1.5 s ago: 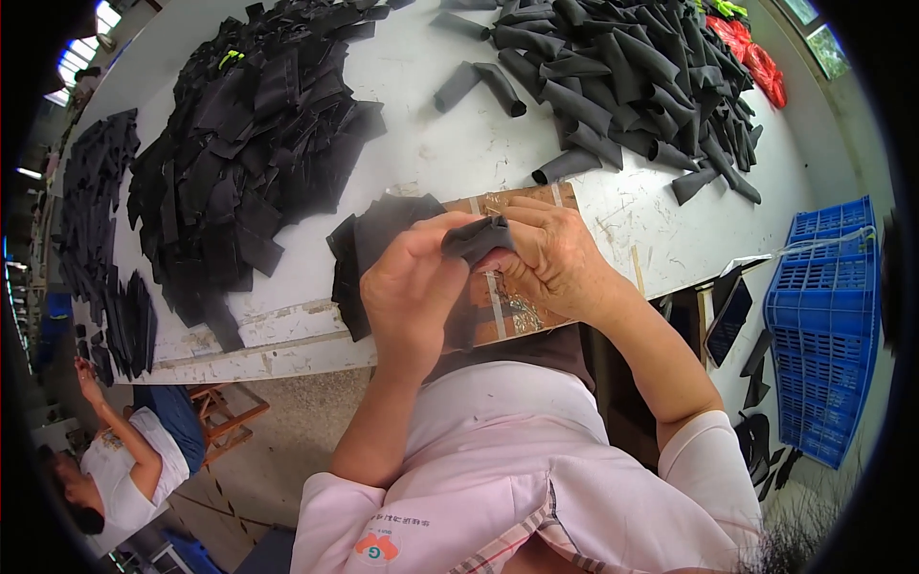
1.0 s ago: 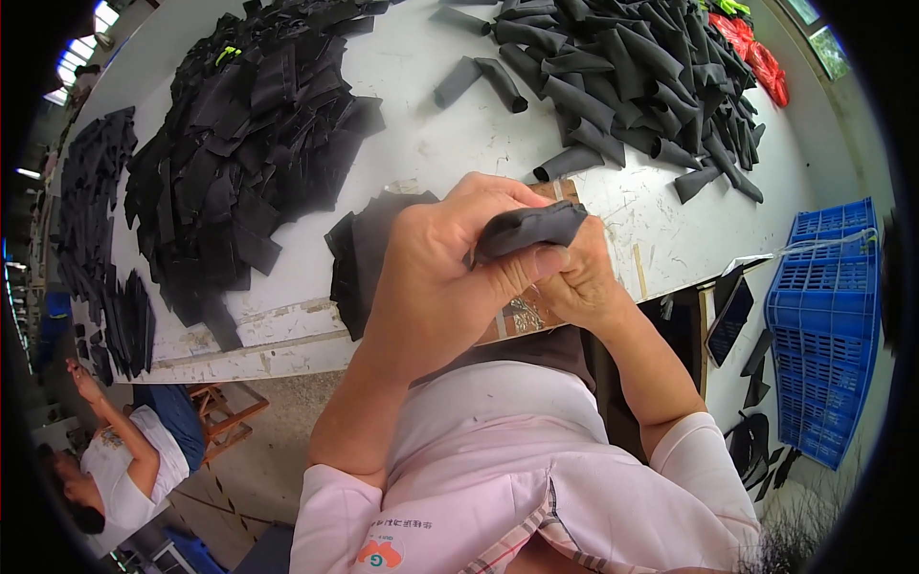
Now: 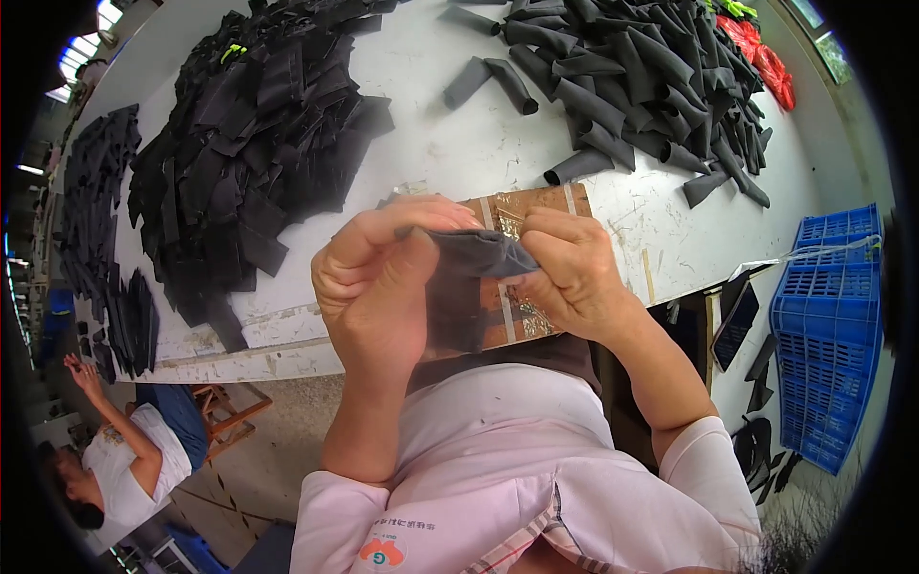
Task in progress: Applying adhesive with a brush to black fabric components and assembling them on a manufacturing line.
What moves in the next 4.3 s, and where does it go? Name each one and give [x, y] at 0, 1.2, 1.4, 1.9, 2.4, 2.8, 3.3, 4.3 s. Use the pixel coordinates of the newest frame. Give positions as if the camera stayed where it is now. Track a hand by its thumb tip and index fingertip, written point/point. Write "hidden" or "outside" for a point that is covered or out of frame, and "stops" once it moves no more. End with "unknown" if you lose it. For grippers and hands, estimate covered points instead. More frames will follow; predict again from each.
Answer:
black fabric sleeve: hidden [458, 318] [486, 342] [496, 367] [478, 335] [472, 305] [504, 388] [476, 239]
left hand: [427, 237]/[451, 225] [431, 313]/[418, 281] [491, 370]/[488, 327] [472, 352]/[474, 340] [472, 337]/[464, 331] [475, 353]/[462, 320] [474, 404]/[496, 339] [427, 230]/[466, 176]
right hand: [477, 286]/[514, 273] [486, 352]/[501, 310] [491, 355]/[493, 330] [511, 370]/[506, 348] [483, 354]/[488, 327] [490, 343]/[496, 344] [505, 330]/[501, 346] [498, 208]/[506, 247]

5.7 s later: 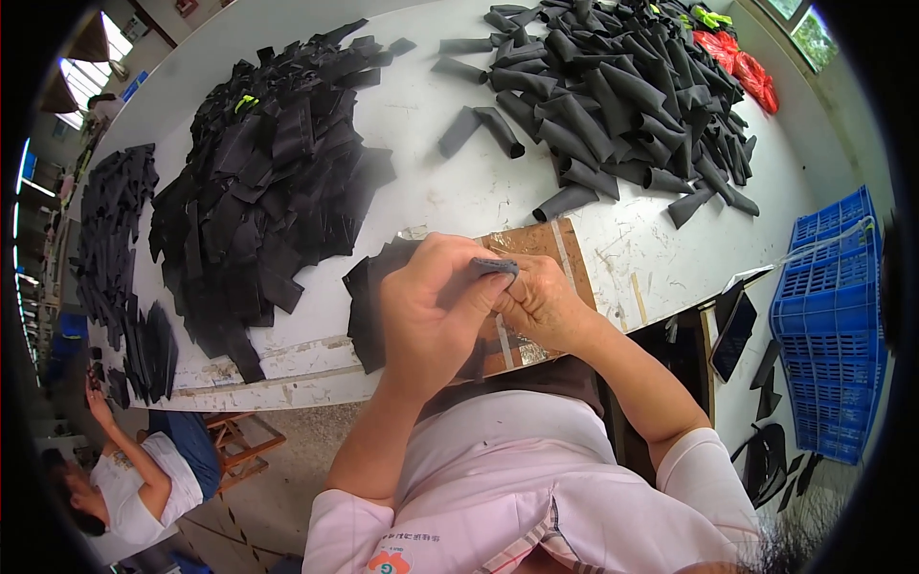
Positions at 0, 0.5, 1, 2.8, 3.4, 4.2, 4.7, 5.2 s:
black fabric sleeve: [488, 270] [447, 279] [504, 271] [549, 241] [549, 241] [570, 154] hidden hidden
black fabric sleeve: [390, 308] [390, 308] [390, 308] [390, 308] [390, 308] [382, 305] [413, 404] [490, 370]
left hand: [504, 279]/[498, 268] [388, 280]/[399, 266] [420, 290]/[425, 284] [331, 340]/[331, 339] [336, 342]/[334, 341] [392, 311]/[384, 317] [410, 388]/[407, 387] [437, 407]/[440, 375]
right hand: [476, 309]/[480, 295] [466, 312]/[498, 298] [490, 307]/[498, 309] [535, 282]/[549, 292] [538, 285]/[547, 295] [543, 73]/[565, 4] [490, 416]/[466, 390] [514, 350]/[495, 342]

